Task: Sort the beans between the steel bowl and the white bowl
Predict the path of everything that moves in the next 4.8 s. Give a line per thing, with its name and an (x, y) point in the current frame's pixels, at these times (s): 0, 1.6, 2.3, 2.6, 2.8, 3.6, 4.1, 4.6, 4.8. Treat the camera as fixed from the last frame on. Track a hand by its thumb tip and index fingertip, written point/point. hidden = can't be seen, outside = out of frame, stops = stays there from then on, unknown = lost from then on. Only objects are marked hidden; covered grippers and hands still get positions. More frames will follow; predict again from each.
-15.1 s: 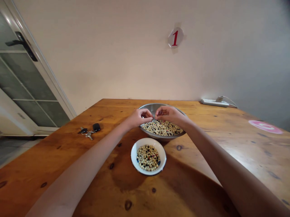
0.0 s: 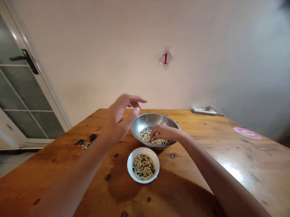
left hand: (137, 111)/(144, 106) (154, 131)/(157, 132) (154, 121)/(157, 127) (154, 120)/(158, 127) (155, 120)/(158, 127) (153, 118)/(157, 125) (154, 117)/(157, 124) (155, 118)/(158, 125) (156, 119)/(160, 125)

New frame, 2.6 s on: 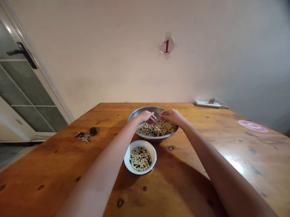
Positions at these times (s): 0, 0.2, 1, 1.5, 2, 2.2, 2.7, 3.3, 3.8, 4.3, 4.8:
left hand: (153, 113)/(156, 120) (154, 112)/(157, 119) (152, 110)/(156, 118) (153, 110)/(156, 117) (154, 111)/(157, 118) (155, 111)/(159, 117) (155, 108)/(159, 113) (147, 104)/(150, 105) (148, 112)/(150, 111) (158, 112)/(159, 111) (158, 113)/(158, 115)

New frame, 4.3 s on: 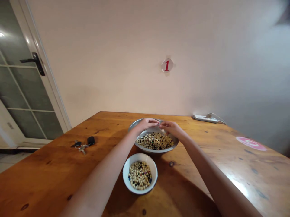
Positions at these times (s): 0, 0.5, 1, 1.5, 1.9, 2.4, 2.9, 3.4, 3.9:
small pale bean: hidden hidden hidden hidden hidden hidden hidden (144, 160) (157, 123)
left hand: (159, 125)/(160, 123) (159, 126)/(159, 127) (160, 129)/(160, 129) (159, 127)/(159, 127) (159, 127)/(157, 126) (155, 121)/(154, 121) (147, 117)/(146, 117) (147, 117)/(147, 117) (151, 119)/(150, 120)
right hand: (160, 127)/(159, 127) (158, 130)/(159, 130) (158, 132)/(159, 132) (159, 129)/(158, 131) (159, 129)/(159, 130) (159, 129)/(158, 133) (153, 135)/(153, 138) (145, 160)/(143, 162) (156, 124)/(156, 123)

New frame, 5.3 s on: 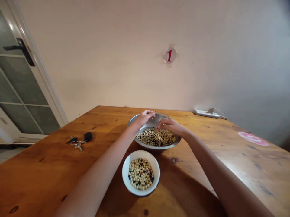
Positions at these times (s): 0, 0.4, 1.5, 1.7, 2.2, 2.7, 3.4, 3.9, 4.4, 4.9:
small pale bean: (158, 127) (156, 121) (163, 115) (163, 115) stops
right hand: (160, 127)/(159, 131) (157, 129)/(155, 126) (166, 116)/(164, 114) (166, 117)/(164, 114) (165, 117)/(163, 115) (164, 118)/(163, 117) stops

